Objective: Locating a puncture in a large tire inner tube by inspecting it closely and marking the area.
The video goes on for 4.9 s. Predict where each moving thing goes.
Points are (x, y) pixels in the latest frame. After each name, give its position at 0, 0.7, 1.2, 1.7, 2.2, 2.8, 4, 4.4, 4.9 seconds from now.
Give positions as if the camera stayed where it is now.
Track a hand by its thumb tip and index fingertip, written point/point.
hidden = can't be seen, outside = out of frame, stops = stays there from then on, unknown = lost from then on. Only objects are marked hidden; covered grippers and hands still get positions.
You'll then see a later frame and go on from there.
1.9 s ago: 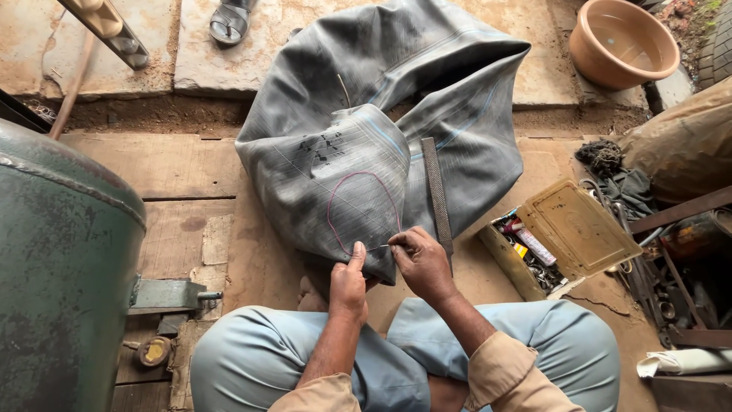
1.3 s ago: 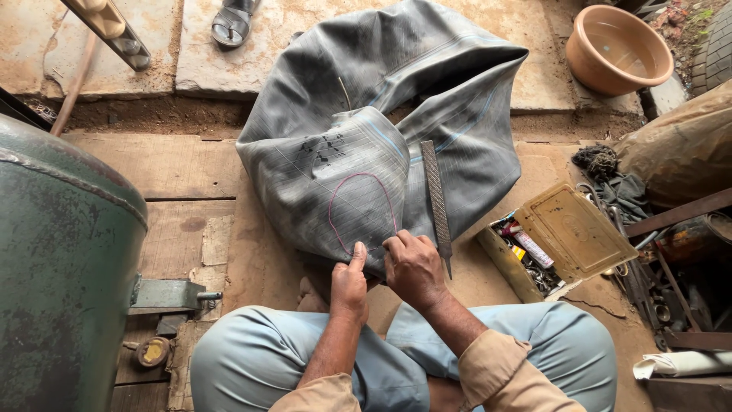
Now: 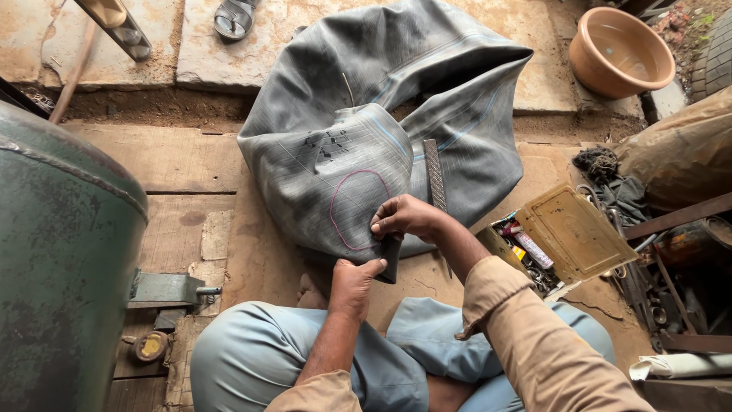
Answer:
sewing needle with pink thread: (376, 235) (376, 235) (376, 236) (376, 238) (376, 242) (375, 242) (376, 247) (376, 252) (381, 279)
left hand: (384, 261)/(383, 255) (378, 263)/(376, 262) (376, 265)/(371, 269) (375, 263)/(375, 261) (373, 260)/(372, 256) (370, 264)/(370, 264) (364, 245)/(370, 250) (366, 244)/(369, 246) (362, 246)/(361, 262)
right hand: (374, 229)/(375, 228) (372, 228)/(374, 228) (372, 228)/(373, 228) (372, 230)/(373, 230) (371, 235)/(374, 234) (373, 236)/(376, 236) (377, 254)/(386, 258) (370, 256)/(381, 261) (382, 290)/(390, 288)

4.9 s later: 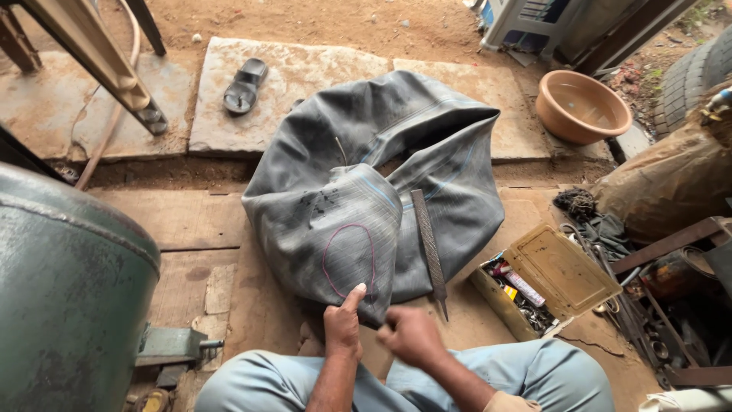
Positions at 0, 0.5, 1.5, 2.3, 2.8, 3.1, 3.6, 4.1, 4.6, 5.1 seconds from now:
sewing needle with pink thread: (381, 319) (387, 279) (537, 321) (527, 308) (387, 281) (376, 276) (368, 281) (375, 293) (371, 292) (369, 291)
left hand: (361, 288)/(361, 304) (358, 287)/(361, 287) (346, 278)/(350, 302) (344, 279)/(355, 295) (360, 304)/(365, 303) (361, 303)/(362, 306) (360, 304)/(355, 308) (355, 293)/(362, 295) (351, 285)/(355, 289) (351, 285)/(355, 296)
right hand: (383, 330)/(391, 328) (396, 271)/(393, 276) (540, 324)/(555, 332) (531, 313)/(554, 308) (396, 284)/(391, 281) (381, 280)/(376, 277) (378, 288)/(373, 285) (381, 294)/(377, 293) stops

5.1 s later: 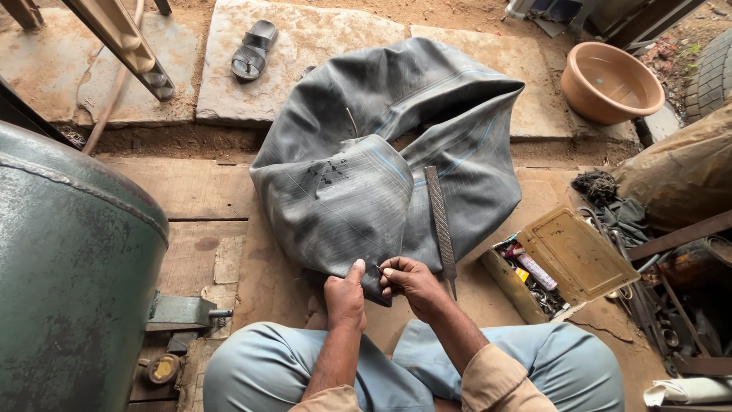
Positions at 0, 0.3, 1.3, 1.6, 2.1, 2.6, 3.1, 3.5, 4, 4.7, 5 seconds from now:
right hand: (386, 268)/(382, 269) (387, 268)/(383, 269) (387, 267)/(382, 267) (388, 269)/(384, 268) (387, 269)/(383, 269) (387, 269)/(383, 271) (388, 269)/(383, 270) (384, 267)/(380, 267) (386, 271)/(382, 271) (383, 263)/(385, 259) (372, 268)/(377, 264)

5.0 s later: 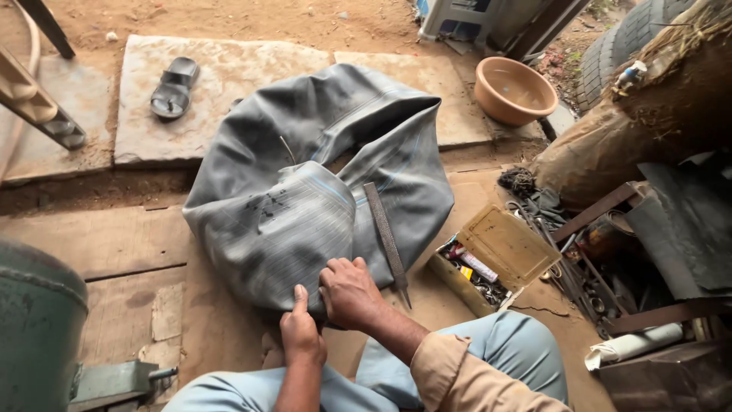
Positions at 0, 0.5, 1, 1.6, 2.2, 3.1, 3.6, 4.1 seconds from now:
sewing needle with pink thread: (321, 285) (317, 237) (204, 76) (268, 121) (291, 66) (332, 288) (332, 290) (321, 282)
left hand: (296, 286)/(315, 286) (322, 289)/(324, 283) (339, 280)/(330, 273) (320, 274)/(326, 294) (303, 278)/(324, 294) (303, 278)/(321, 287) stops
right hand: (322, 291)/(327, 286) (312, 238)/(315, 244) (221, 97)/(215, 94) outside/(324, 70) (318, 72)/(325, 99) (341, 291)/(343, 288) (337, 292)/(340, 288) (323, 279)/(327, 274)

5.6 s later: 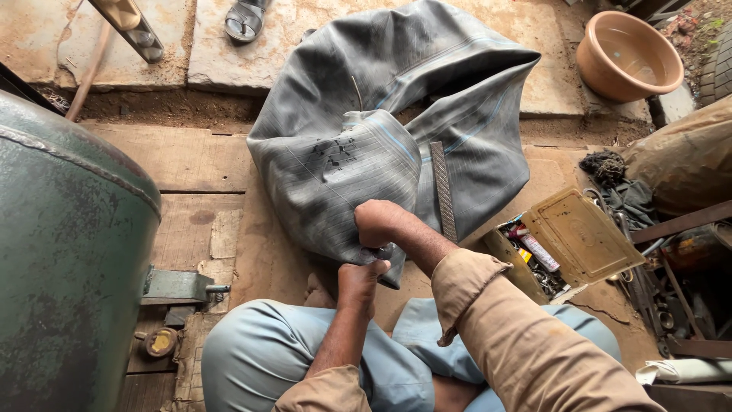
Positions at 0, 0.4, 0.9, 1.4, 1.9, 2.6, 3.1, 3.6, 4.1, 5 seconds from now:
sewing needle with pink thread: (368, 247) (370, 248) (374, 248) (374, 247) (375, 246) (373, 246) (373, 245) (374, 243) (397, 226) (411, 276)
left hand: (387, 265)/(384, 260) (387, 265)/(383, 260) (386, 264)/(381, 256) (386, 263)/(380, 256) (386, 264)/(382, 260) (385, 264)/(380, 259) (384, 265)/(380, 257) (383, 267)/(378, 266) (382, 264)/(378, 258) (345, 238)/(358, 234)
right hand: (375, 238)/(376, 238) (374, 238)/(377, 238) (376, 235)/(379, 237) (377, 238)/(378, 239) (376, 238)/(380, 238) (375, 238)/(381, 239) (377, 245)/(377, 244) (375, 242)/(377, 238) (391, 233)/(396, 229) (408, 281)/(415, 281)

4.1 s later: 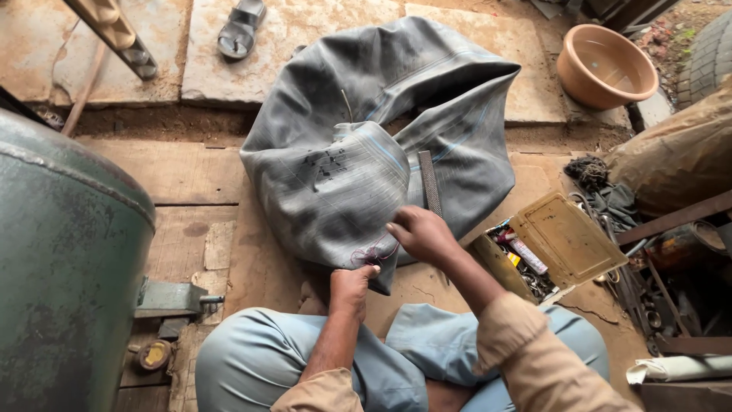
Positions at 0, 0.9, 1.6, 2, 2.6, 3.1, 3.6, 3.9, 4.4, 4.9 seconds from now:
sewing needle with pink thread: (390, 230) (405, 280) (467, 269) (544, 294) (547, 300) (480, 254) (383, 245) stops
left hand: (376, 269)/(373, 263) (340, 243)/(352, 238) (342, 239)/(353, 245) (352, 243)/(361, 246) (348, 242)/(359, 244) (352, 248)/(361, 249) (367, 268)/(366, 256) (369, 267)/(366, 259) (369, 268)/(372, 259) (368, 267)/(372, 260)
right hand: (385, 237)/(389, 233) (401, 284)/(408, 284) (467, 272)/(470, 272) (547, 299)/(558, 306) (551, 303)/(563, 311) (480, 262)/(488, 250) (385, 249)/(386, 243) stops

